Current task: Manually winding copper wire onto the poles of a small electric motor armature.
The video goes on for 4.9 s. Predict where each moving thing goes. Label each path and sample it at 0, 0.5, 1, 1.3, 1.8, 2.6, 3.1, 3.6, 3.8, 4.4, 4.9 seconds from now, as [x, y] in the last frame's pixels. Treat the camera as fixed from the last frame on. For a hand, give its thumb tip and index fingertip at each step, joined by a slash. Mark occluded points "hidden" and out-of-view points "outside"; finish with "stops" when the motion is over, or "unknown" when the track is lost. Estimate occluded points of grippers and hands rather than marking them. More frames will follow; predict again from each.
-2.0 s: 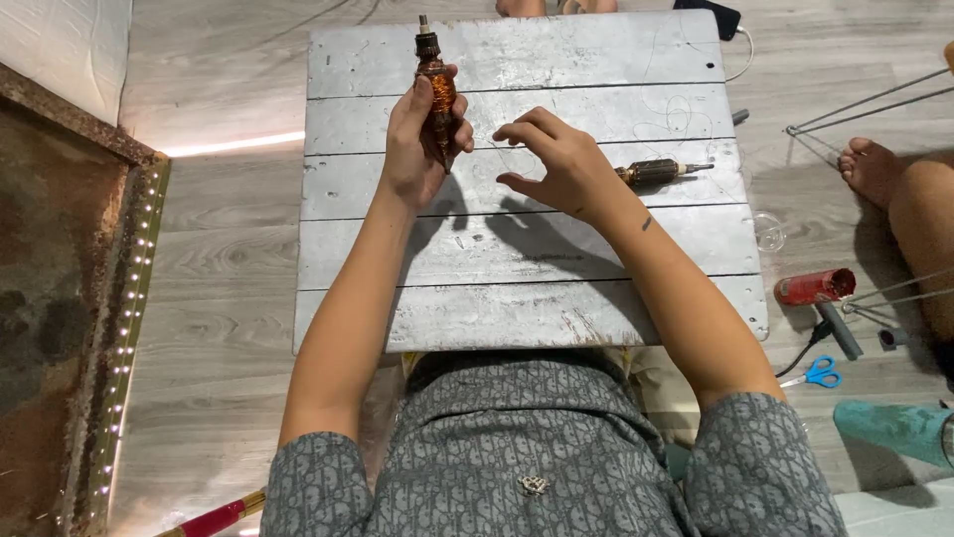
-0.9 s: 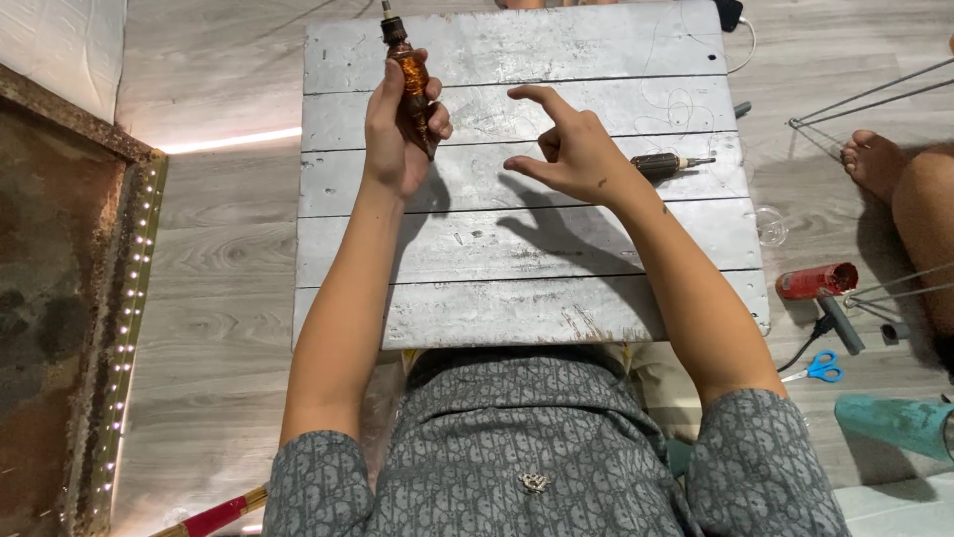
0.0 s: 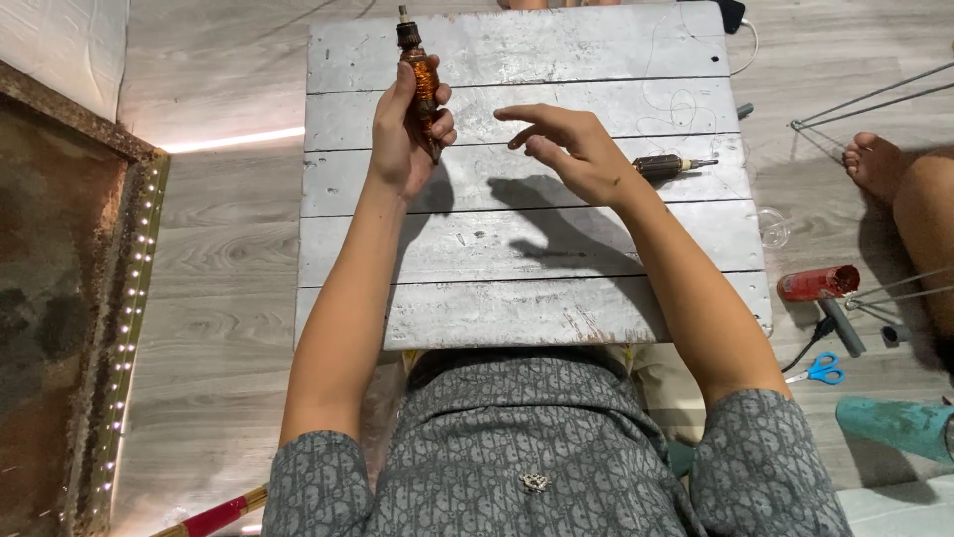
copper-wound motor armature: [420, 79] [431, 84] [431, 86] [429, 85] [426, 85] [442, 92] [446, 101] [454, 102] [452, 99] [473, 116] [481, 127]
thin copper wire strand: [510, 137] [525, 134] [526, 120] [534, 132] [519, 141] [510, 140] [535, 129] [531, 126] [528, 128] [538, 120] [532, 121]
left hand: [405, 64]/[439, 64] [419, 67]/[449, 70] [420, 71]/[449, 72] [418, 68]/[447, 70] [418, 67]/[445, 74] [442, 76]/[464, 82] [451, 84]/[469, 91] [439, 83]/[478, 86] [433, 81]/[475, 85] [464, 101]/[499, 105] [470, 109]/[510, 117]
right hand: [525, 138]/[499, 118] [535, 119]/[539, 54] [546, 94]/[533, 74] [558, 140]/[547, 99] [516, 171]/[505, 131] [522, 183]/[488, 126] [541, 127]/[540, 98] [547, 103]/[540, 124] [537, 110]/[533, 131] [539, 105]/[551, 123] [539, 109]/[527, 113]

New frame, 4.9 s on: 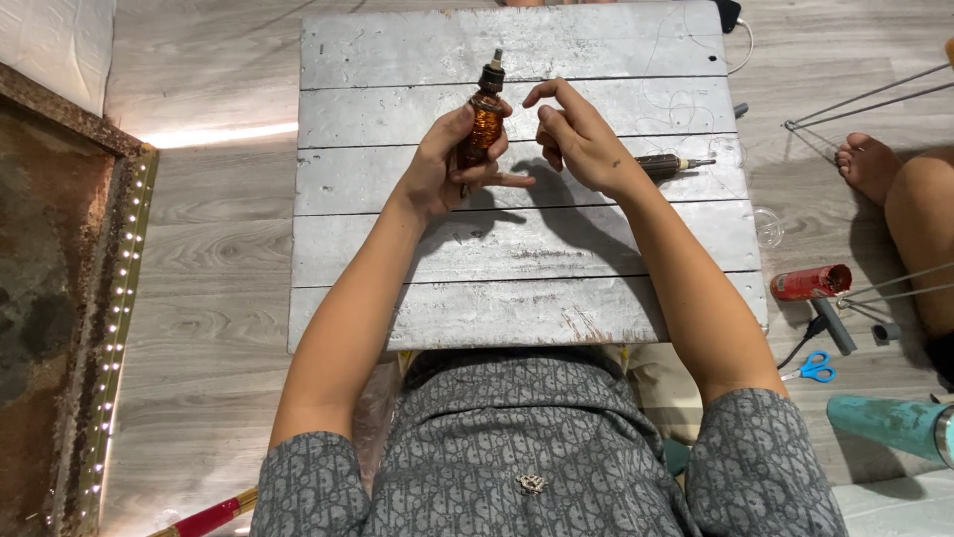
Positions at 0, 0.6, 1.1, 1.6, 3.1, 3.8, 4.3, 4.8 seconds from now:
copper-wound motor armature: [481, 125] [484, 126] [497, 139] [486, 128] [429, 90] [421, 87] [429, 89] [422, 84]
thin copper wire strand: [532, 119] [528, 122] [539, 101] [555, 86] [543, 119] [551, 120] [543, 129] [547, 137]
left hand: [471, 107]/[511, 115] [472, 106]/[514, 117] [490, 118]/[525, 132] [481, 109]/[511, 119] [410, 69]/[453, 75] [400, 63]/[444, 69] [411, 71]/[454, 76] [401, 65]/[446, 71]
right hand: [540, 107]/[527, 112] [542, 117]/[518, 120] [546, 101]/[536, 98] [572, 82]/[558, 81] [556, 122]/[550, 104] [572, 112]/[556, 121] [568, 125]/[546, 137] [553, 136]/[555, 145]

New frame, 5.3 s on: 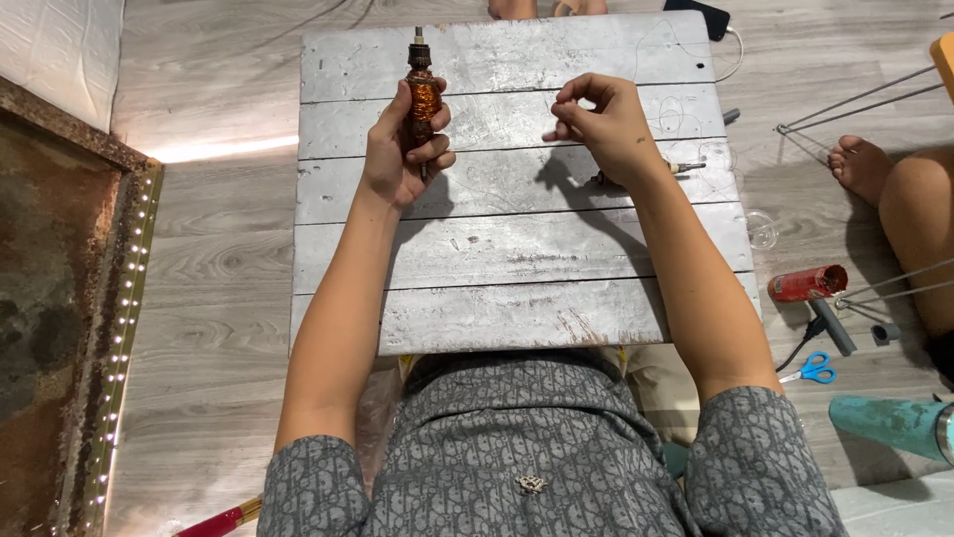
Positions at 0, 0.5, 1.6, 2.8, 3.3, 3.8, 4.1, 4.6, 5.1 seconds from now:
copper-wound motor armature: [422, 101] [426, 105] [442, 109] [451, 110] [450, 108] [439, 102] [444, 105] [445, 104] [451, 109]
thin copper wire strand: [546, 110] [530, 110] [518, 117] [490, 148] [499, 146] [497, 147] stops
left hand: [402, 82]/[444, 88] [410, 82]/[449, 92] [425, 88]/[469, 99] [431, 89]/[477, 100] [435, 89]/[474, 99] [419, 84]/[464, 89] [425, 85]/[470, 93] [425, 86]/[470, 94] [432, 89]/[477, 101]
right hand: [550, 105]/[559, 107] [536, 110]/[564, 152] [507, 142]/[551, 156] [501, 138]/[508, 159] [511, 130]/[514, 151] [502, 140]/[505, 136] [500, 150]/[498, 133] [502, 146]/[503, 154] [504, 157]/[500, 155]

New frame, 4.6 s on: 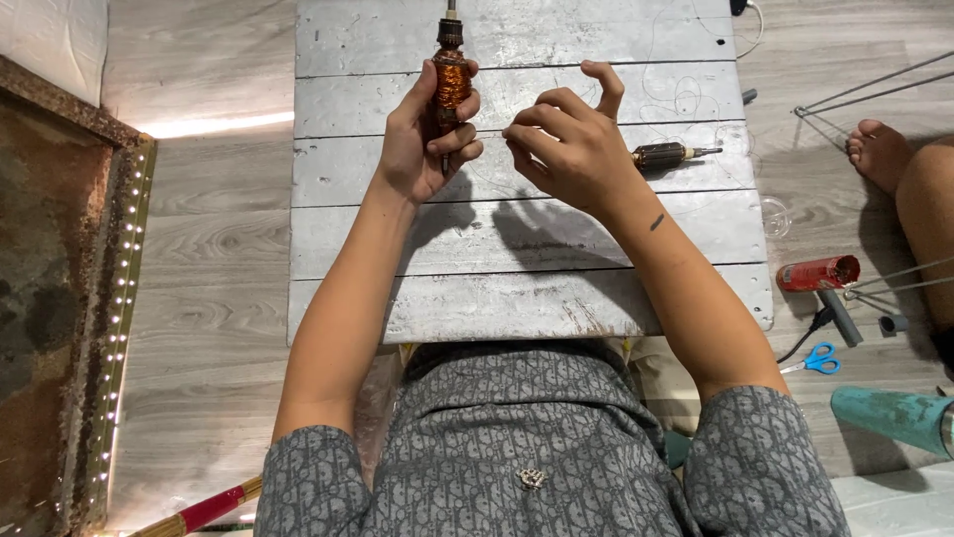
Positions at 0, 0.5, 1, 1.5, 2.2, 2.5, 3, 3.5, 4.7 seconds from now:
copper-wound motor armature: [450, 82] [456, 88] [455, 86] [441, 82] [405, 67] [407, 66] [408, 66] [425, 73] [430, 75]
thin copper wire strand: [501, 131] [498, 133] [497, 142] [509, 136] [527, 123] [523, 126] [528, 127] [529, 142] [539, 106]
left hand: [429, 62]/[477, 71] [436, 66]/[484, 79] [435, 64]/[483, 77] [423, 60]/[469, 69] [379, 44]/[428, 49] [380, 45]/[429, 49] [382, 46]/[432, 52] [403, 52]/[453, 63] [408, 55]/[456, 64]
right hand: [510, 128]/[511, 138] [512, 140]/[507, 138] [502, 148]/[507, 145] [518, 141]/[522, 134] [569, 128]/[538, 131] [531, 171]/[527, 139] [547, 130]/[536, 123] [532, 173]/[537, 157] [584, 61]/[544, 63]

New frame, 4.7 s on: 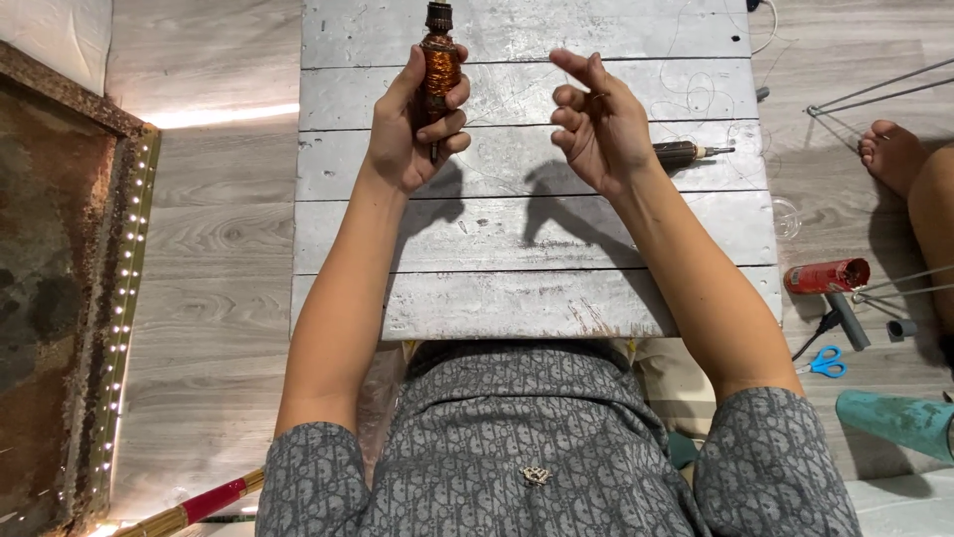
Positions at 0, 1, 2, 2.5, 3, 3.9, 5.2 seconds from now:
copper-wound motor armature: [438, 69] [441, 73] [337, 32] [73, 19] [86, 51] [150, 56] outside
thin copper wire strand: [549, 101] [536, 111] [501, 150] [453, 81] [418, 81] [531, 35] [480, 39]
left hand: [416, 48]/[464, 57] [429, 51]/[467, 60] [305, 12]/[356, 11] outside [44, 17]/[108, 30] [141, 24]/[171, 45] outside
right hand: [595, 56]/[555, 57] [648, 35]/[563, 84] [508, 158]/[556, 181] [631, 61]/[689, 109] [636, 58]/[691, 115] [713, 19]/[757, 93] [720, 28]/[732, 91]

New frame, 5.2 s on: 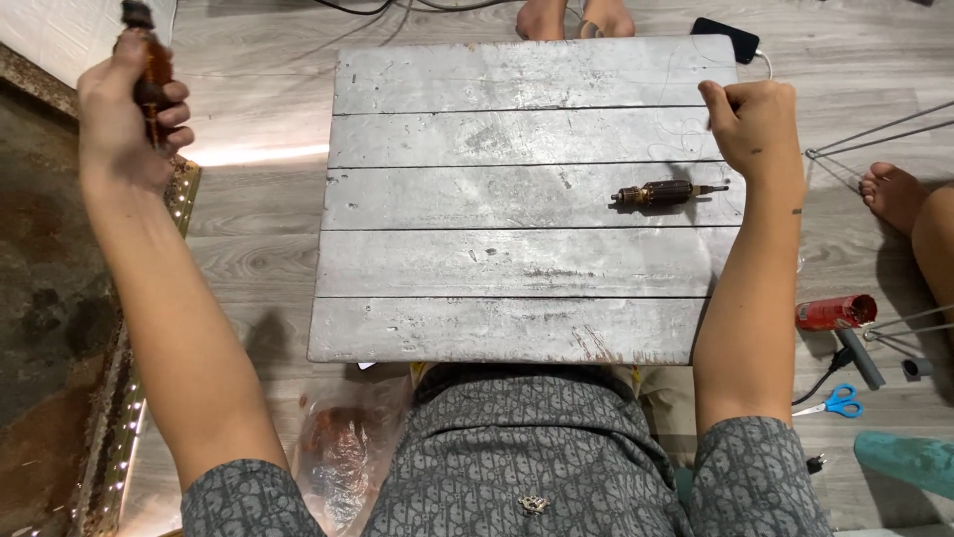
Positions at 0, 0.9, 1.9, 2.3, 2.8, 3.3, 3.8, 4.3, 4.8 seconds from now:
copper-wound motor armature: [148, 66] [485, 121] [492, 155] [531, 242] [501, 159] [522, 208] [507, 208] [493, 168] [502, 203]
thin copper wire strand: [492, 92] [501, 167] [505, 195] [531, 189] [510, 199] [520, 170] [514, 183] [499, 211] [510, 201]
left hand: [135, 29]/[167, 60] [508, 138]/[504, 139] [479, 173]/[479, 131] [519, 250]/[526, 219] [485, 179]/[479, 135] [518, 227]/[507, 171] [479, 224]/[491, 167] [473, 193]/[467, 137] [491, 233]/[492, 185]
right hand: [706, 84]/[721, 138] [506, 178]/[505, 207] [522, 211]/[514, 218] [545, 173]/[529, 178] [526, 220]/[521, 226] [537, 177]/[533, 178] [534, 203]/[517, 197] [512, 223]/[509, 236] [524, 221]/[515, 228]

